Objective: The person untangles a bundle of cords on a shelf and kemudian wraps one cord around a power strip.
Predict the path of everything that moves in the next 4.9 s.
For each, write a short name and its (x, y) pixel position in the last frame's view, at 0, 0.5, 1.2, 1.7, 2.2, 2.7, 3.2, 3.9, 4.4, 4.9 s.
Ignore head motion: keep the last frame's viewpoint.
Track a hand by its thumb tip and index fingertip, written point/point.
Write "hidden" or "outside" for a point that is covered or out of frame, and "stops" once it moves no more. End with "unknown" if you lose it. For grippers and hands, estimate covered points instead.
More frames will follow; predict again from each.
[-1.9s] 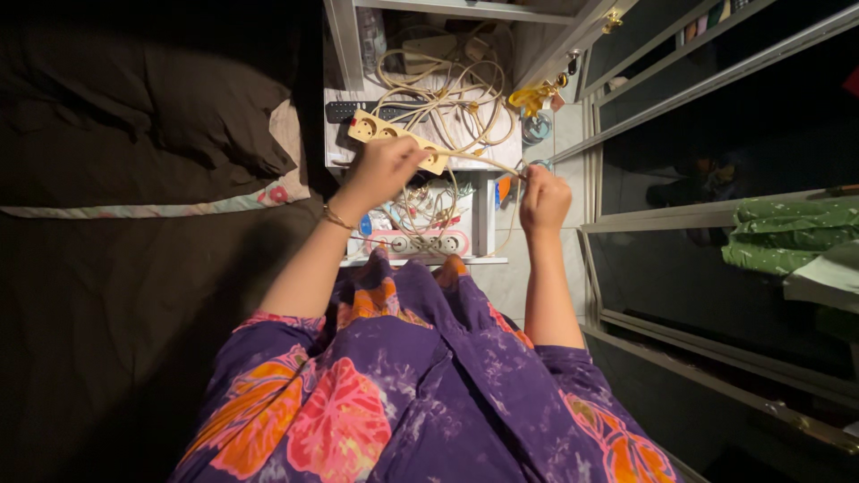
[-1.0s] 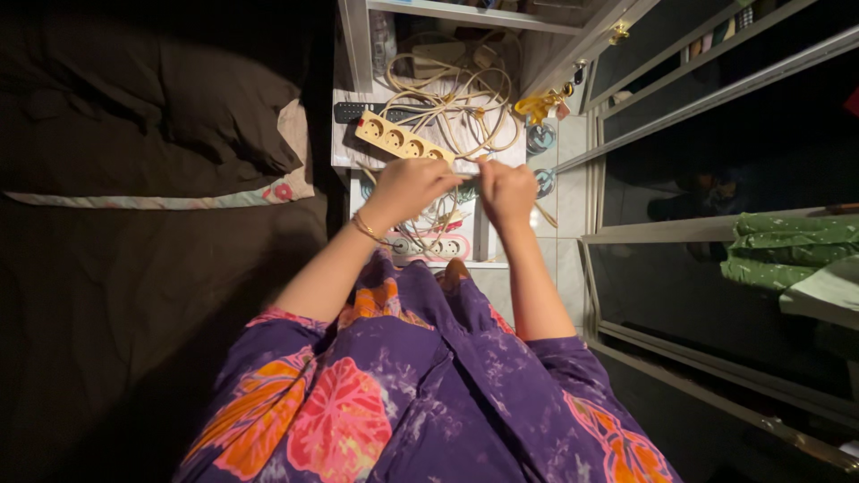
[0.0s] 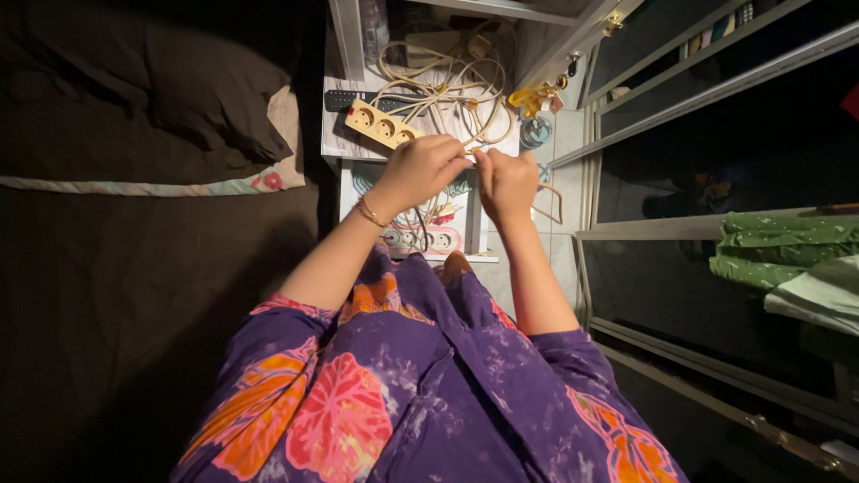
cream four-socket power strip: (393, 133) (393, 133) (393, 133) (393, 133) (393, 133) (393, 133) (373, 129) (398, 132) (414, 137) (406, 148)
long cream power cord: (472, 158) (464, 165) (469, 154) (454, 160) (463, 158) (477, 151) (486, 154) (460, 155) (464, 150) (456, 133)
left hand: (468, 163)/(455, 160) (441, 164)/(434, 173) (400, 139)/(396, 146) (448, 166)/(446, 165) (457, 163)/(446, 165) (449, 153)/(425, 165) (438, 150)/(437, 155) (436, 149)/(430, 152) (442, 170)/(436, 163) (383, 135)/(352, 138)
right hand: (480, 152)/(488, 172) (491, 147)/(494, 171) (550, 160)/(538, 177) (462, 149)/(465, 166) (482, 141)/(483, 165) (525, 131)/(525, 165) (547, 161)/(534, 187) (491, 150)/(494, 171) (497, 129)/(497, 150) (555, 137)/(545, 169)

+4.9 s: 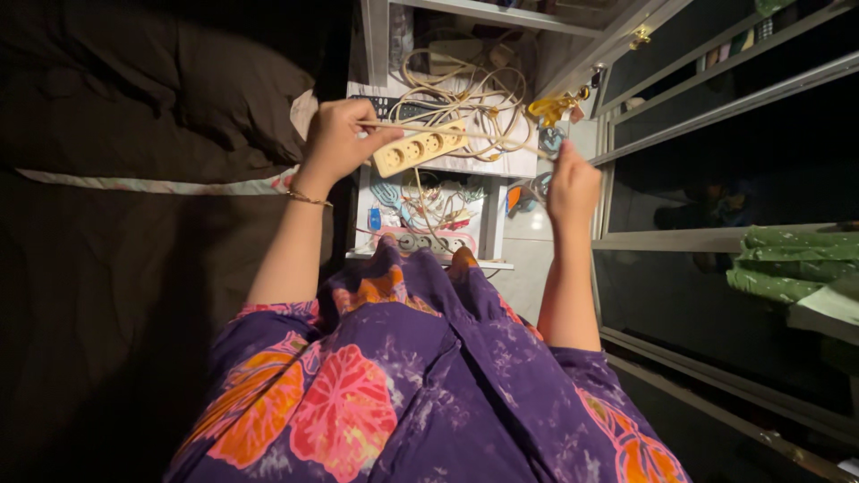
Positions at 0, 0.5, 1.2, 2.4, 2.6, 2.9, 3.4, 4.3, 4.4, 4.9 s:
cream four-socket power strip: (420, 146) (432, 138) (435, 135) (466, 132) (475, 71) (474, 75) (443, 64) (268, 48) (279, 44) (298, 35)
long cream power cord: (470, 134) (463, 156) (467, 150) (347, 233) (349, 239) (357, 276) (479, 87) (508, 71) (511, 33) (490, 7)
crumpled white wipe: hidden hidden hidden hidden hidden hidden hidden (597, 194) (592, 188) (519, 117)
left hand: (398, 133)/(367, 134) (455, 146)/(420, 138) (444, 122)/(428, 124) (442, 125)/(468, 143) (442, 104)/(478, 117) (449, 118)/(466, 116) (412, 140)/(413, 88) (296, 105)/(279, 74) (304, 105)/(284, 65) (308, 99)/(327, 80)
right hand: (568, 142)/(557, 174) (480, 151)/(478, 171) (489, 145)/(498, 160) (414, 220)/(442, 223) (418, 218)/(441, 223) (434, 208)/(450, 211) (478, 126)/(489, 102) (600, 168)/(599, 183) (595, 140)/(591, 165) (550, 67)/(532, 93)

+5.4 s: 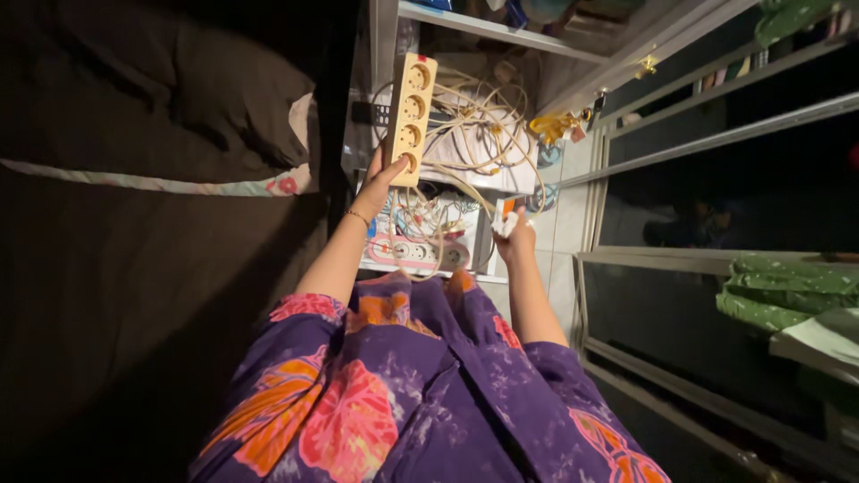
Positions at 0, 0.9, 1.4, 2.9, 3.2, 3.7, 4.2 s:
cream four-socket power strip: (412, 121) (423, 152) (434, 150) (458, 148) (456, 145) (467, 158) (464, 148)
long cream power cord: (470, 190) (521, 179) (544, 206) stops
crumpled white wipe: (506, 223) (464, 187) hidden (485, 146) (474, 184) (496, 126) (482, 173)
left hand: (404, 158)/(398, 134) (391, 173)/(423, 184) (381, 180)/(420, 187) (426, 167)/(451, 167) (423, 161)/(453, 166) (437, 172)/(460, 175) (429, 163)/(451, 165)
right hand: (524, 202)/(509, 208) (468, 198)/(475, 184) (414, 218)/(402, 207) (484, 154)/(482, 142) (476, 187)/(477, 180) (483, 148)/(486, 138) (482, 161)/(477, 149)

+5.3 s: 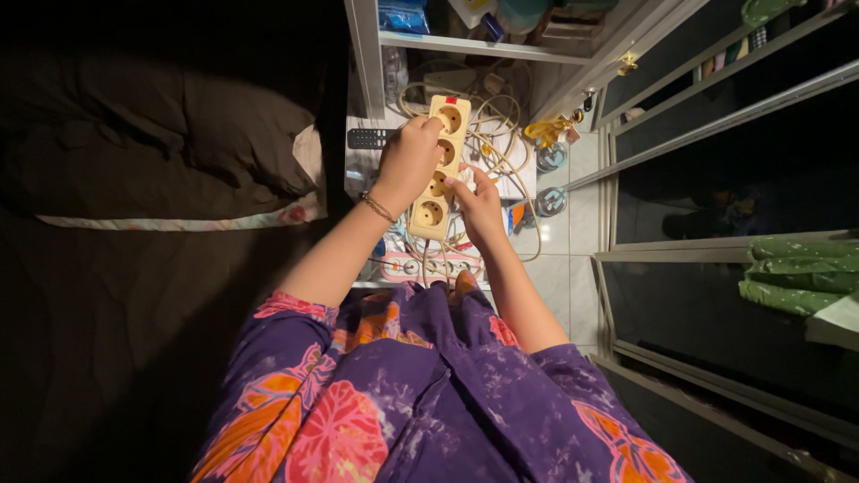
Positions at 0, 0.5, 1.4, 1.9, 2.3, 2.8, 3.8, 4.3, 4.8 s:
cream four-socket power strip: (440, 166) (438, 167) (439, 169) (436, 171) (436, 172) (441, 170) (449, 164) (449, 175) (453, 179)
crumpled white wipe: (466, 177) (464, 176) (466, 178) (463, 183) (461, 183) (467, 182) (472, 178) (487, 183) (483, 184)
left hand: (438, 150)/(435, 136) (433, 145)/(429, 140) (434, 149)/(431, 140) (432, 151)/(426, 139) (431, 150)/(430, 138) (436, 151)/(440, 130) (425, 159)/(454, 168) (427, 169)/(451, 174) (431, 174)/(453, 180)
right hand: (450, 182)/(451, 166) (446, 182)/(450, 166) (449, 184)/(452, 167) (446, 186)/(450, 171) (445, 187)/(449, 171) (450, 185)/(453, 169) (465, 176)/(460, 164) (489, 186)/(497, 171) (456, 192)/(469, 169)

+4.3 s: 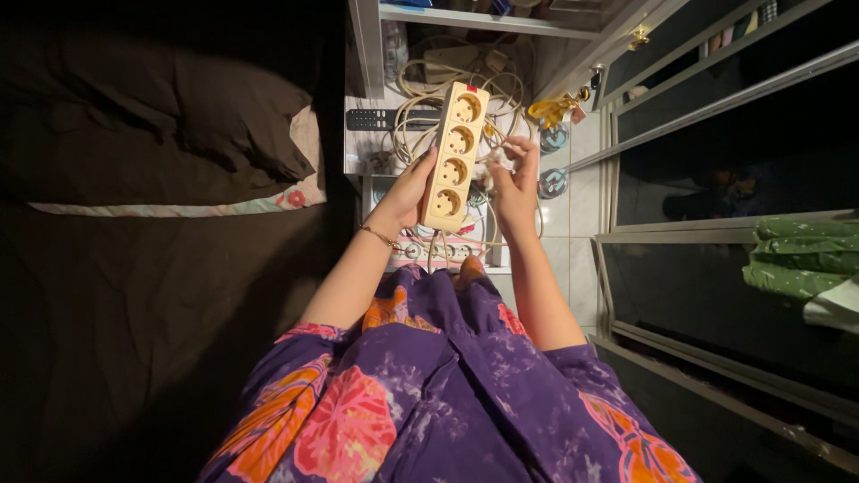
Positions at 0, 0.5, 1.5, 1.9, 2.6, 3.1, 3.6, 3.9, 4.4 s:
cream four-socket power strip: (456, 156) (460, 160) (456, 158) (453, 159) (459, 157) (461, 154) (466, 143) (463, 141) (448, 130)
crumpled white wipe: (495, 164) (491, 164) hidden hidden hidden hidden hidden (495, 142) (478, 185)
left hand: (433, 149)/(458, 155) (437, 155)/(460, 161) (450, 167)/(444, 156) (445, 174)/(439, 162) (450, 166)/(449, 150) (453, 162)/(448, 146) (434, 150)/(466, 158) (431, 149)/(467, 160) (413, 142)/(452, 145)
right hand: (497, 167)/(506, 151) (463, 173)/(476, 149) (462, 169)/(455, 165) (459, 171)/(452, 165) (466, 169)/(460, 160) (471, 166)/(461, 160) (483, 162)/(468, 147) (497, 147)/(492, 128) (482, 192)/(476, 177)

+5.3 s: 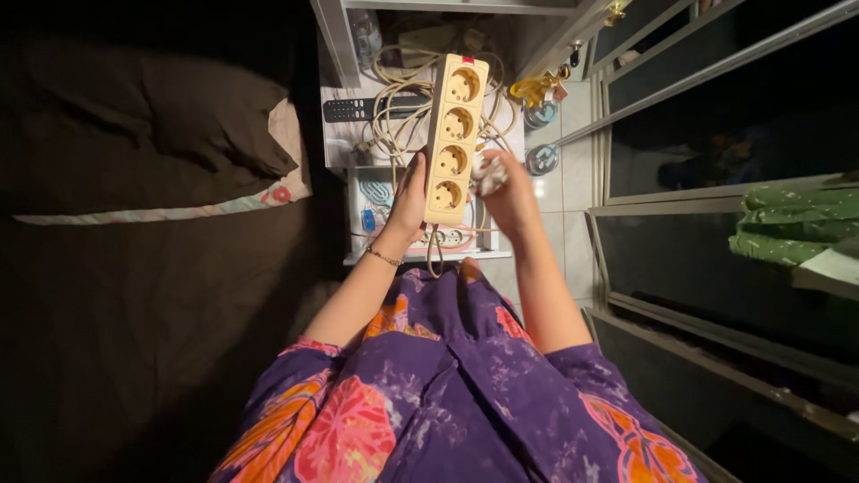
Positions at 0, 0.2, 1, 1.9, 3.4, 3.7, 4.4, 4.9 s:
cream four-socket power strip: (455, 140) (460, 133) (467, 145) (466, 153) (450, 143) (453, 142) stops
crumpled white wipe: (490, 174) (501, 163) hidden hidden (486, 187) (481, 197) (479, 198) (481, 189)
left hand: (420, 157)/(450, 157) (422, 150)/(447, 146) (454, 176)/(454, 149) (449, 183)/(452, 155) (434, 174)/(436, 151) (437, 172)/(440, 155) (453, 175)/(433, 155) (451, 174)/(448, 153)
right hand: (503, 158)/(488, 157) (482, 165)/(484, 153) (466, 217)/(461, 174) (466, 224)/(463, 186) (476, 183)/(459, 168) (478, 181)/(454, 172) (480, 176)/(453, 172) (466, 201)/(456, 181)

